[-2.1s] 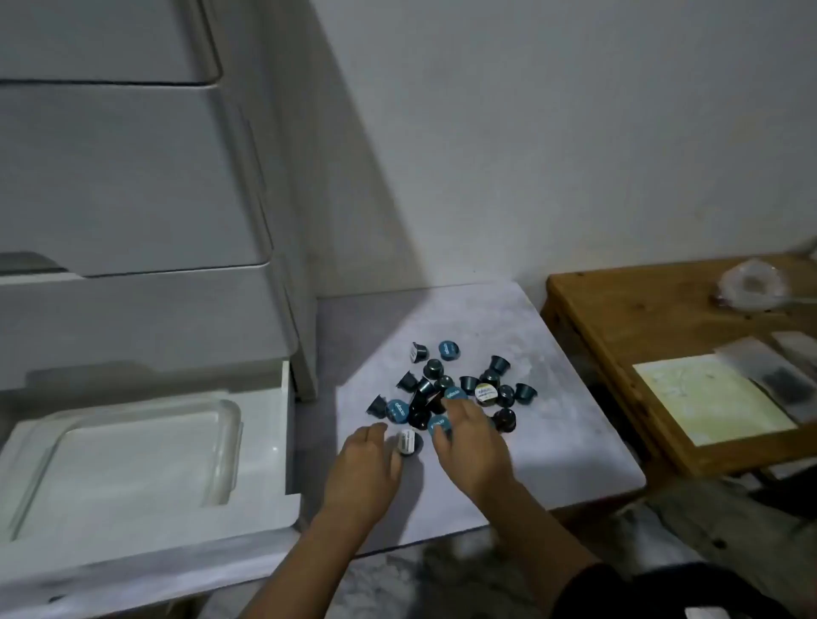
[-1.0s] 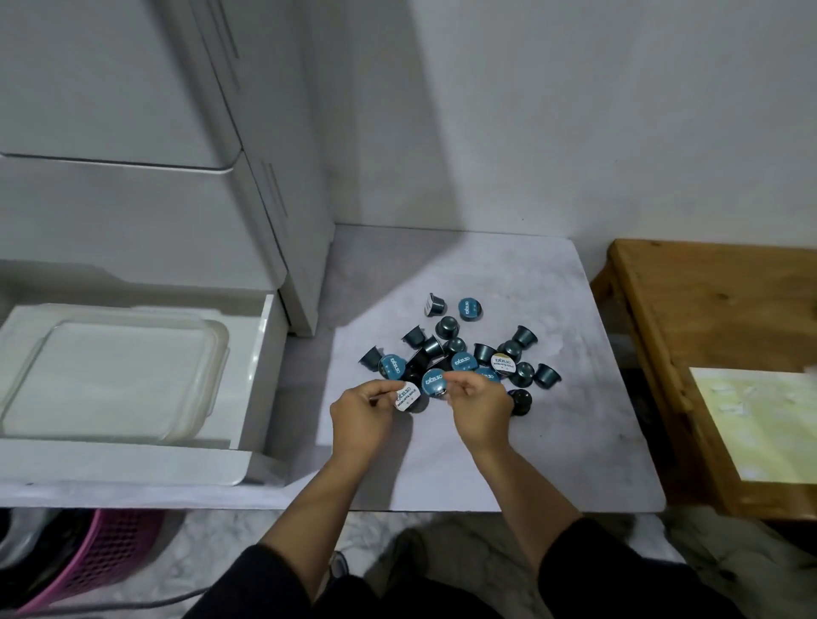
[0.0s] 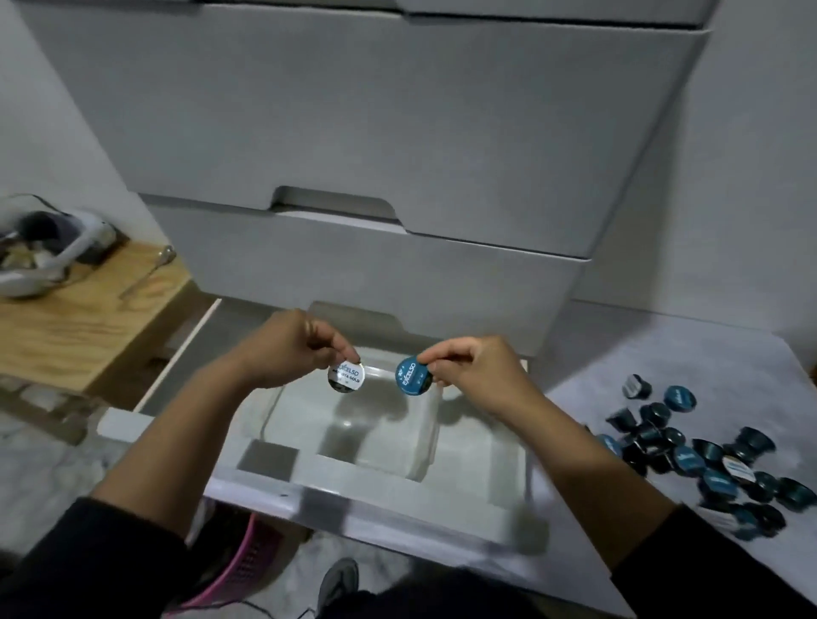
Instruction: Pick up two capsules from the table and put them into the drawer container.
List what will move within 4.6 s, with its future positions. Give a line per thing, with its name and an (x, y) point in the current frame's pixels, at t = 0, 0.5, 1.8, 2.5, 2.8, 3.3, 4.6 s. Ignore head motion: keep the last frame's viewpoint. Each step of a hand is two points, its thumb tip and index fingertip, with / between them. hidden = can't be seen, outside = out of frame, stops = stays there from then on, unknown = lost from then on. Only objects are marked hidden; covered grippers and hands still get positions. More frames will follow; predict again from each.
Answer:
white-lidded coffee capsule: (346, 375) (264, 419) (264, 430) stops
blue-lidded coffee capsule: (412, 375) (299, 417) (291, 438) stops
white and yellow lidded coffee capsule: (574, 434) (574, 434) (574, 434) (574, 434) (576, 435) (579, 437) (594, 439)
blue-lidded coffee capsule: (627, 465) (627, 465) (627, 465) (627, 465) (627, 465) (628, 465) (634, 484)
left hand: (338, 361)/(356, 364) (258, 395)/(275, 405) (277, 370)/(288, 364) (341, 368)/(339, 342) (506, 392)/(499, 361) (616, 460)/(604, 442) (592, 427)/(594, 434)
right hand: (434, 367)/(419, 360) (314, 407)/(302, 405) (304, 378)/(309, 373) (371, 376)/(392, 364) (553, 413)/(561, 400) (647, 488)/(647, 470) (654, 500)/(653, 490)

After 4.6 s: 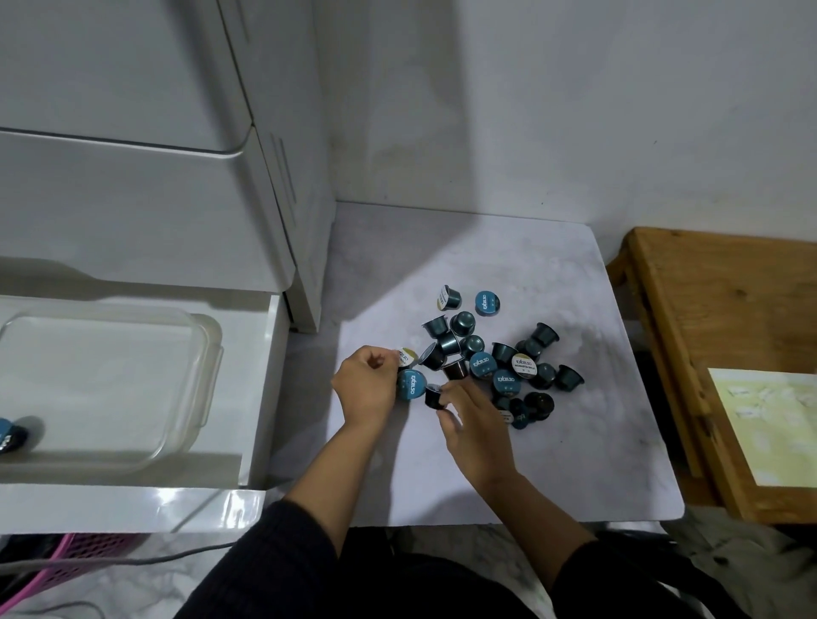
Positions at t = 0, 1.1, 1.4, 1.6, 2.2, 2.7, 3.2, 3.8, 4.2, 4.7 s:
white and yellow lidded coffee capsule: (406, 359) (398, 327) (209, 320) (53, 351) (12, 426) (20, 440) stops
blue-lidded coffee capsule: (437, 397) (437, 341) (291, 327) (149, 363) (65, 429) (53, 442) (65, 441) stops
left hand: (390, 351)/(394, 357) (375, 311)/(395, 306) (191, 287)/(212, 291) (44, 319)/(60, 326) (4, 397)/(22, 410) (5, 417)/(27, 418) (12, 377)/(36, 368) (14, 403)/(18, 338) (323, 422)/(328, 370) (412, 398)/(413, 377)
right hand: (449, 410)/(445, 403) (456, 341)/(449, 328) (326, 310)/(303, 300) (182, 339)/(160, 334) (78, 411)/(71, 402) (82, 424)/(53, 420) (46, 375)/(63, 373) (51, 402)/(89, 403) (368, 416)/(374, 423) (514, 441)/(505, 419)

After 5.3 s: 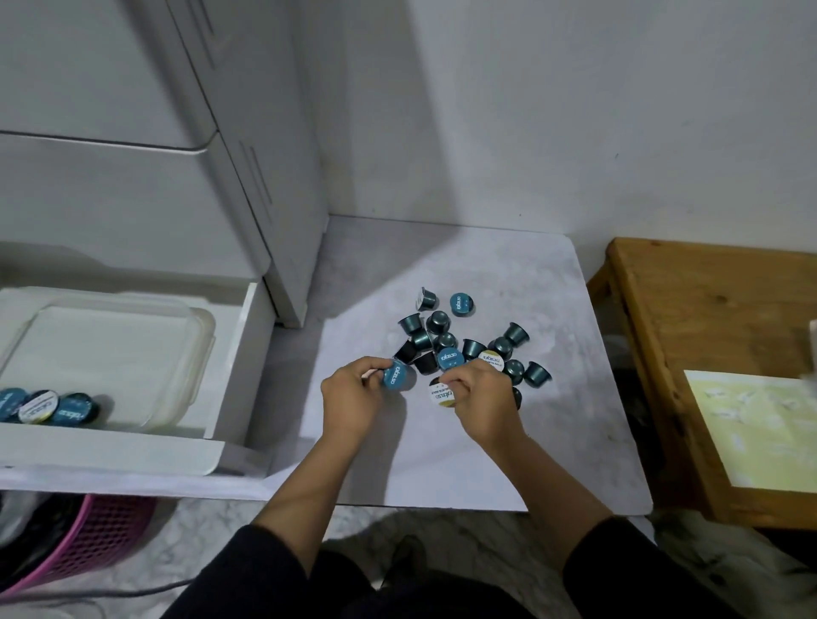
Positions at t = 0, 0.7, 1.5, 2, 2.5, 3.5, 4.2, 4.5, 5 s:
blue-lidded coffee capsule: (396, 375) (178, 316) (98, 399) (103, 413) stops
white and yellow lidded coffee capsule: (443, 392) (221, 314) (134, 395) (138, 415) stops
blue-lidded coffee capsule: hidden hidden (475, 400) (475, 400) (475, 400) (475, 400) (478, 398) (476, 400) (458, 368)
blue-lidded coffee capsule: hidden (505, 400) (505, 400) (505, 400) (505, 400) (507, 400) (505, 401) (509, 399) (480, 361)
left hand: (371, 376)/(391, 366) (150, 296)/(170, 296) (75, 374)/(93, 381) (79, 393)/(95, 394) (64, 333)/(81, 311) (455, 409)/(457, 379) (478, 412)/(485, 395) (480, 406)/(485, 398) (441, 356)/(459, 349)
right hand: (456, 380)/(444, 377) (231, 295)/(200, 292) (132, 369)/(120, 374) (132, 390)/(127, 384) (100, 351)/(120, 331) (504, 415)/(507, 397) (508, 396)/(502, 383) (503, 397)/(501, 384) (501, 356)/(489, 341)

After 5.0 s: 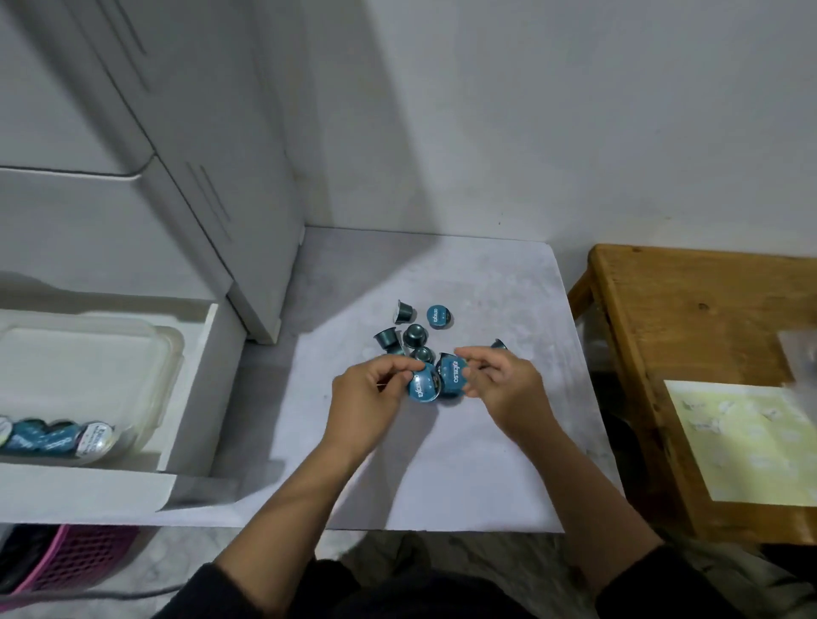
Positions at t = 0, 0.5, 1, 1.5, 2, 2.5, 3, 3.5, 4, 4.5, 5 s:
blue-lidded coffee capsule: (424, 384) (172, 327) outside outside stops
blue-lidded coffee capsule: (451, 374) (220, 320) (1, 366) outside outside stops
left hand: (407, 372)/(424, 365) (161, 302)/(174, 307) outside outside outside outside outside (182, 353)/(195, 320) (354, 381)/(358, 372) (374, 349)/(386, 352) (366, 352)/(375, 345)
right hand: (470, 370)/(458, 354) (238, 302)/(214, 291) (8, 346)/outside (5, 377)/outside outside outside outside (238, 363)/(258, 355) (391, 385)/(393, 371) (396, 380)/(397, 368) (409, 378)/(401, 385)

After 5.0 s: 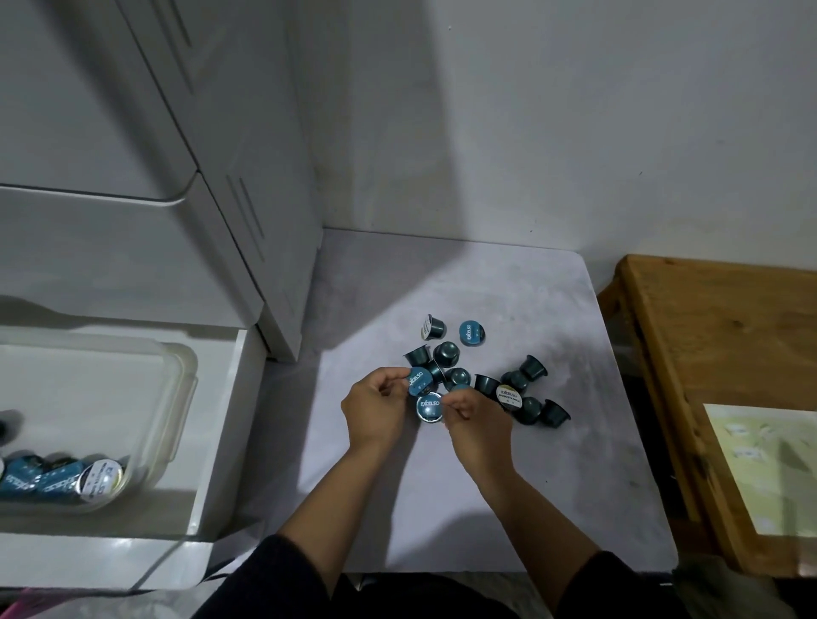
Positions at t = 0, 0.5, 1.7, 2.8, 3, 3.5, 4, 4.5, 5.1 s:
blue-lidded coffee capsule: (420, 380) (364, 348) outside hidden hidden (2, 435) stops
blue-lidded coffee capsule: (430, 407) (404, 360) (49, 427) (43, 437) stops
left hand: (402, 380)/(411, 372) (343, 332)/(367, 329) outside/(8, 414) outside outside (280, 452)/(282, 389) (443, 450)/(445, 418) (462, 403)/(470, 393) (436, 391)/(460, 385)
right hand: (448, 408)/(440, 416) (426, 349)/(409, 343) (57, 410)/(48, 406) outside/(3, 380) outside/(34, 386) (361, 438)/(367, 452) (487, 455)/(496, 423) (494, 419)/(483, 410) (510, 413)/(493, 403)

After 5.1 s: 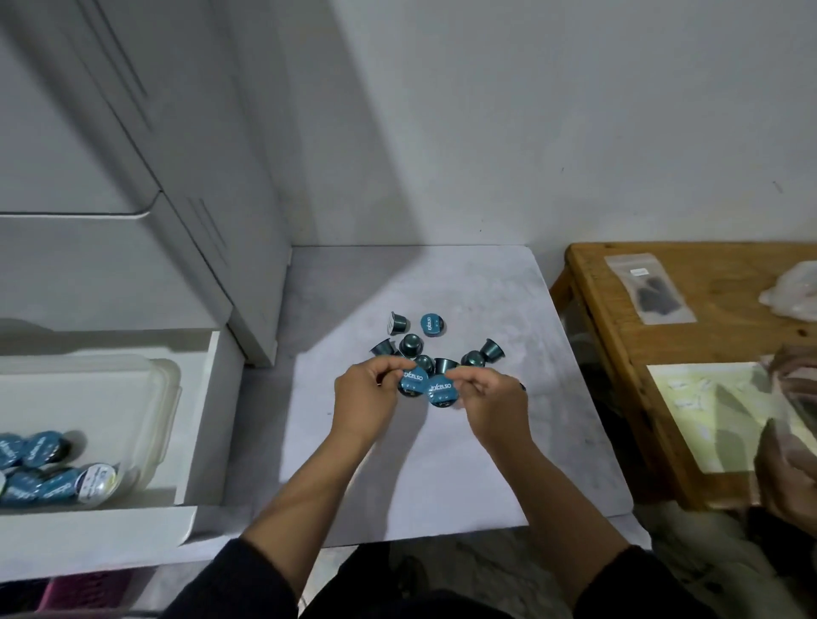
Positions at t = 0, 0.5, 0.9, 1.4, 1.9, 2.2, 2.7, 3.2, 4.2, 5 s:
blue-lidded coffee capsule: (414, 380) (241, 370) (31, 411) (56, 437) (55, 454) stops
blue-lidded coffee capsule: (442, 391) (286, 379) (74, 417) (98, 437) (105, 449) (112, 447) stops
white and yellow lidded coffee capsule: (398, 364) (398, 364) (398, 364) (398, 364) (398, 364) (398, 364) (398, 364) (398, 364) (402, 363) (381, 398)
blue-lidded coffee capsule: (424, 364) (424, 364) (424, 364) (424, 364) (424, 364) (424, 364) (424, 364) (424, 364) (420, 367) (408, 395)
left hand: (394, 371)/(414, 363) (223, 351)/(244, 357) (20, 385)/(37, 391) (39, 420)/(64, 421) (47, 431)/(65, 437) (43, 421)/(71, 411) (6, 419)/(30, 383) (183, 385)/(199, 350) (406, 357)/(408, 351) (362, 396)/(372, 390)
right hand: (462, 384)/(446, 376) (305, 357)/(277, 358) (81, 392)/(55, 392) (101, 415)/(81, 421) (108, 416)/(94, 429) (99, 423)/(100, 413) (57, 431)/(81, 405) (235, 396)/(250, 387) (425, 371)/(420, 354) (420, 383)/(405, 372)

